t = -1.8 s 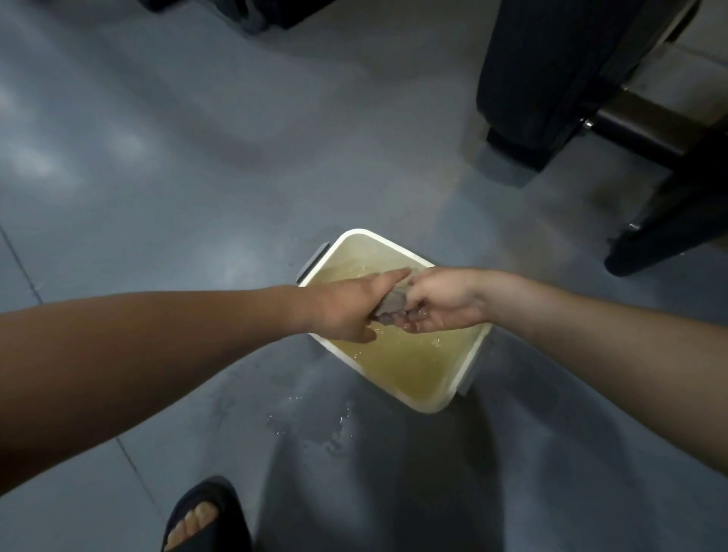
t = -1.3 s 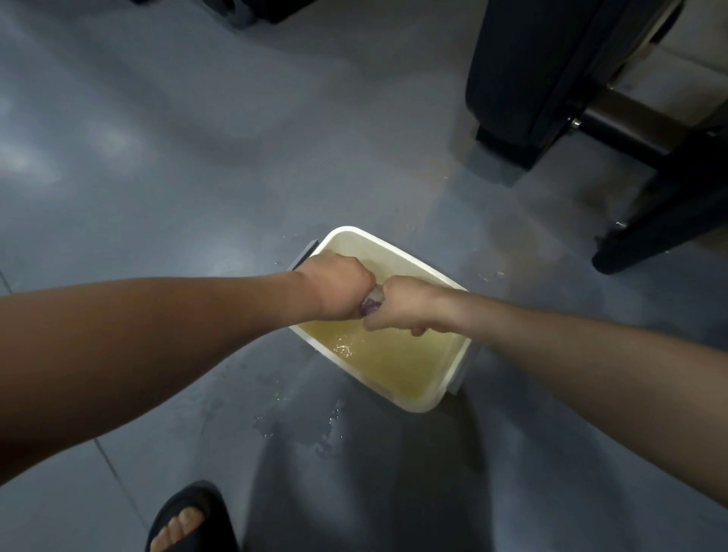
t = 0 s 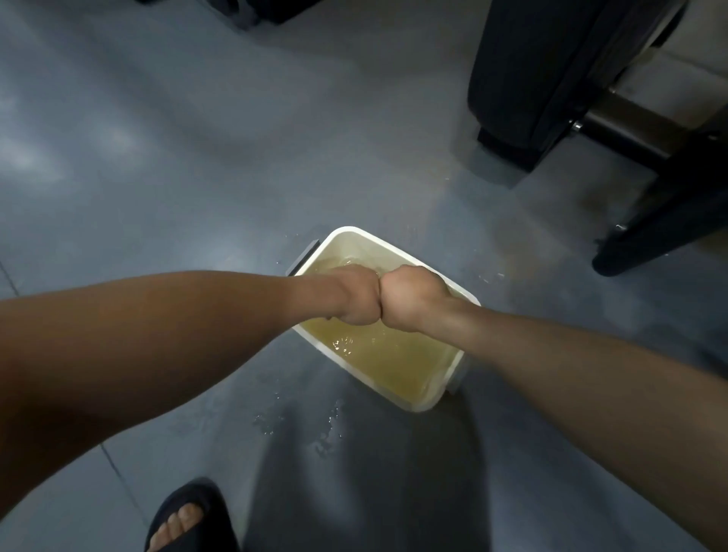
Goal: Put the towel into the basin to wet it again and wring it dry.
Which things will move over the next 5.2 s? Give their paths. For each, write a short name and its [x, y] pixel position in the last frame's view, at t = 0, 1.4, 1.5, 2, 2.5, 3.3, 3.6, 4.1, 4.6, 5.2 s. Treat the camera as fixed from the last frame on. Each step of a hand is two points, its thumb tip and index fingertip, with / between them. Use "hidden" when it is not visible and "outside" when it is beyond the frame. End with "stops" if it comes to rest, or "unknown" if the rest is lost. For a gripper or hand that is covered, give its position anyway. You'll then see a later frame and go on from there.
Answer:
small purple towel: hidden [368, 297] [373, 301] [379, 298] [388, 290] hidden hidden [384, 303] [373, 319] [388, 311]
left hand: [360, 305]/[357, 313] [354, 285]/[342, 291] [350, 300]/[343, 309] [372, 300]/[366, 285] [361, 291]/[382, 276] [377, 329]/[361, 301] [391, 331]/[367, 308] [373, 308]/[373, 298] [361, 312]/[350, 307] [370, 313]/[362, 294]
right hand: [394, 304]/[393, 306] [372, 298]/[382, 309] [381, 296]/[383, 305] [371, 295]/[398, 308] [374, 324]/[399, 295] [370, 272]/[372, 277] [366, 268]/[384, 281] [383, 320]/[387, 297] [390, 318]/[404, 328] [392, 308]/[398, 306]

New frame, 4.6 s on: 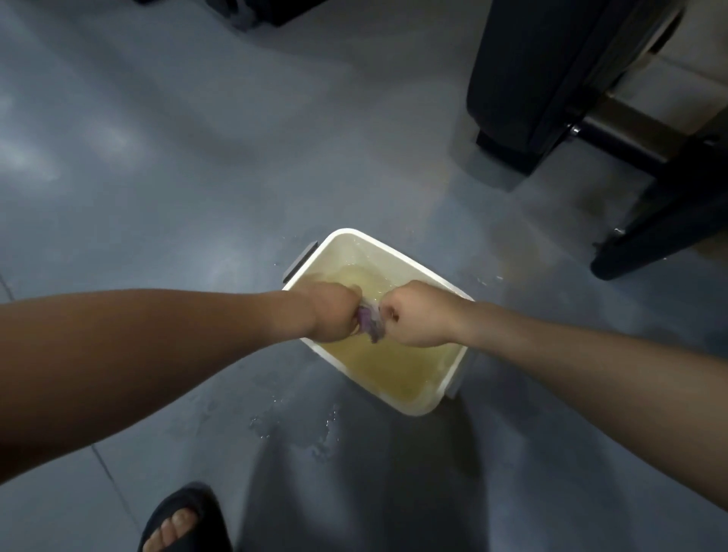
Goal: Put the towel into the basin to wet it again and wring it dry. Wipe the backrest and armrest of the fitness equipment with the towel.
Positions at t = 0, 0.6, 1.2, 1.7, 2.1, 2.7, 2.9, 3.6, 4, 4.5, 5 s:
small purple towel: [371, 321] [386, 313] [374, 283] hidden hidden hidden hidden hidden hidden hidden hidden
left hand: [359, 314]/[348, 309] [368, 315]/[360, 296] [343, 286]/[360, 231] unknown
right hand: [389, 320]/[402, 330] [391, 310]/[396, 308] [387, 262]/[385, 272] unknown

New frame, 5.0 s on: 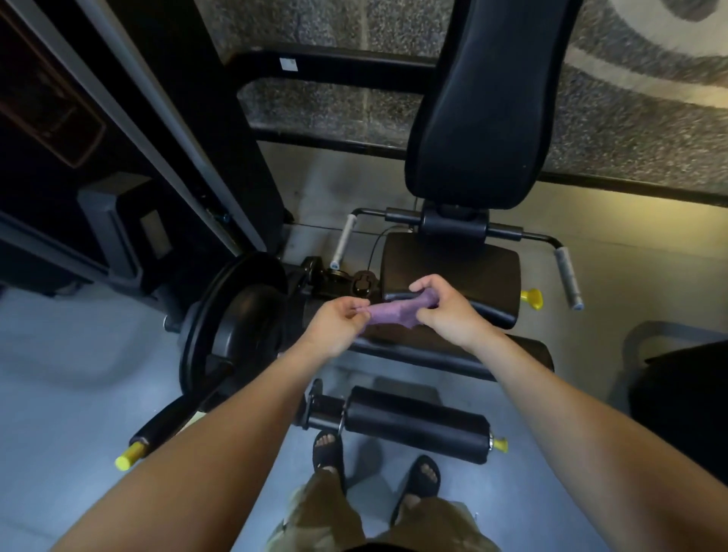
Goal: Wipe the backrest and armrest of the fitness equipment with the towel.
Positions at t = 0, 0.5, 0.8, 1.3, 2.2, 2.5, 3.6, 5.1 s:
small purple towel: [398, 310] [384, 311] [382, 317] [361, 328] [352, 332] [349, 329] [355, 309] [358, 284]
left hand: [366, 314]/[367, 306] [354, 311]/[360, 303] [351, 315]/[348, 318] [347, 338]/[341, 344] [317, 326]/[323, 329] [321, 329]/[327, 330] [332, 315]/[341, 323] [334, 318]/[343, 324]
right hand: [417, 315]/[411, 292] [400, 314]/[398, 288] [402, 317]/[399, 316] [376, 306]/[375, 290] [349, 306]/[351, 315] [345, 319]/[352, 317] [359, 301]/[360, 316] [349, 302]/[346, 291]

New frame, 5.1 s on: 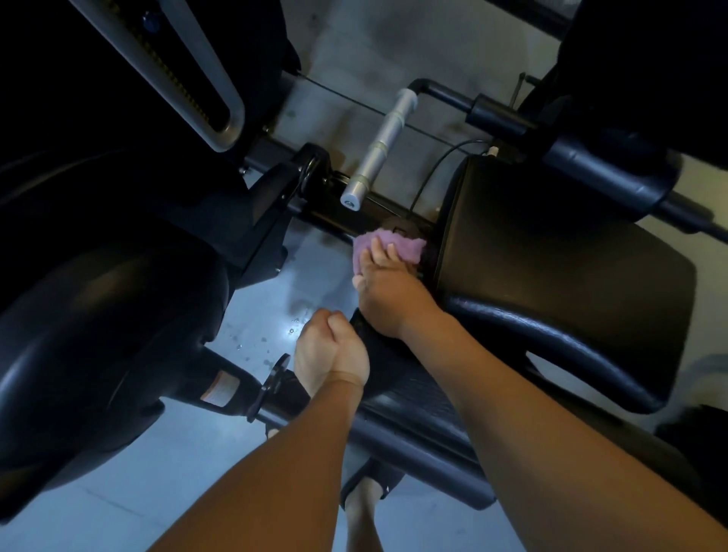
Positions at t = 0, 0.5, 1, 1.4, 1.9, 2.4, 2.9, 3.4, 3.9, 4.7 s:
small purple towel: [388, 248] [383, 259] [372, 257] [382, 290] [397, 329] [421, 347] [438, 371] [455, 392] [443, 412] [495, 492]
left hand: [326, 315]/[341, 333] [326, 316]/[341, 333] [326, 319]/[343, 329] [324, 318]/[342, 332] [326, 317]/[344, 328] [326, 316]/[343, 330] [324, 315]/[328, 308] [380, 316]/[366, 298] [374, 315]/[373, 299] [430, 364]/[427, 348]
right hand: [362, 282]/[362, 252] [356, 297]/[372, 251] [363, 292]/[387, 298] [385, 293]/[383, 306] [399, 360]/[376, 337] [399, 397]/[396, 350] [408, 410]/[416, 359] [421, 422]/[450, 375] [414, 462]/[438, 410] [488, 497]/[504, 485]

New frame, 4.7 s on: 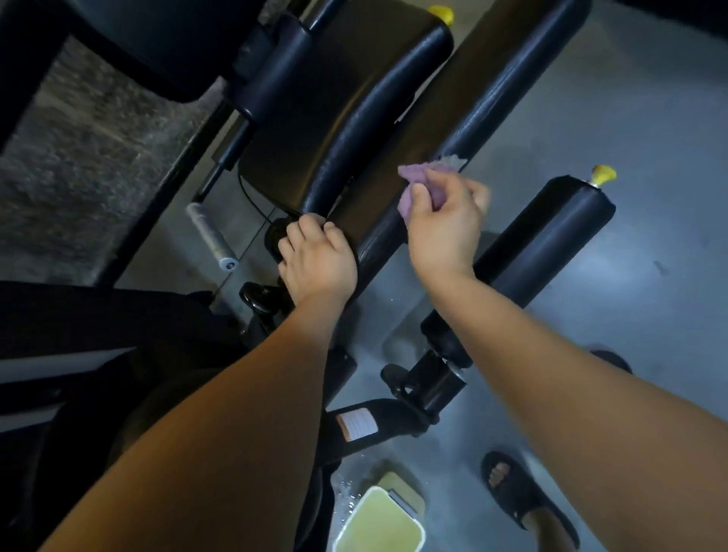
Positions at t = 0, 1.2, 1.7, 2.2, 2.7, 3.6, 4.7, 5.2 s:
small purple towel: [425, 184] [407, 146] [345, 185] [325, 196] [369, 135] [387, 115] [430, 44] [469, 41]
left hand: [322, 224]/[322, 225] [324, 225]/[323, 223] [320, 222]/[319, 227] [326, 225]/[321, 230] [325, 224]/[321, 228] [322, 222]/[319, 226] [425, 71]/[420, 91] [428, 75]/[426, 88]
right hand: [427, 192]/[421, 175] [409, 194]/[384, 153] [358, 195]/[341, 160] [333, 191]/[324, 197] [369, 121]/[364, 141] [403, 119]/[392, 133] [443, 28]/[444, 50] [479, 22]/[478, 50]

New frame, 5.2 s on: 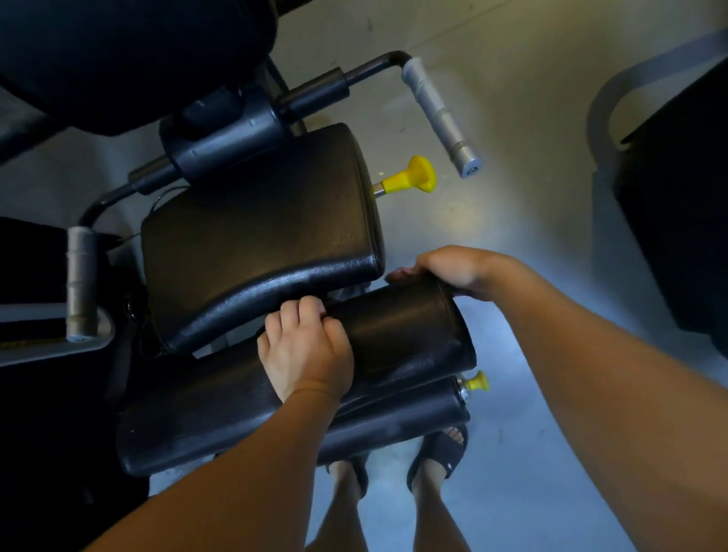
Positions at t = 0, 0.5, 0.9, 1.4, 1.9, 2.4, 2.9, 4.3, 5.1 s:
small purple towel: [398, 277] [422, 306] [363, 374] [463, 332] [445, 280] [463, 299] [457, 299] [396, 391] [404, 363]
left hand: [324, 322]/[325, 316] [326, 321]/[323, 312] [327, 322]/[316, 309] [375, 299]/[361, 288] [422, 288]/[405, 285] [422, 289]/[405, 282] [413, 287]/[400, 281] [415, 345]/[411, 296] [412, 341]/[414, 296]
right hand: [414, 269]/[403, 288] [448, 340]/[422, 318] [403, 420]/[367, 385] [479, 357]/[473, 328] [455, 276]/[432, 296] [461, 306]/[465, 331] [450, 302]/[448, 328] [400, 383]/[400, 398] [400, 363]/[395, 339]

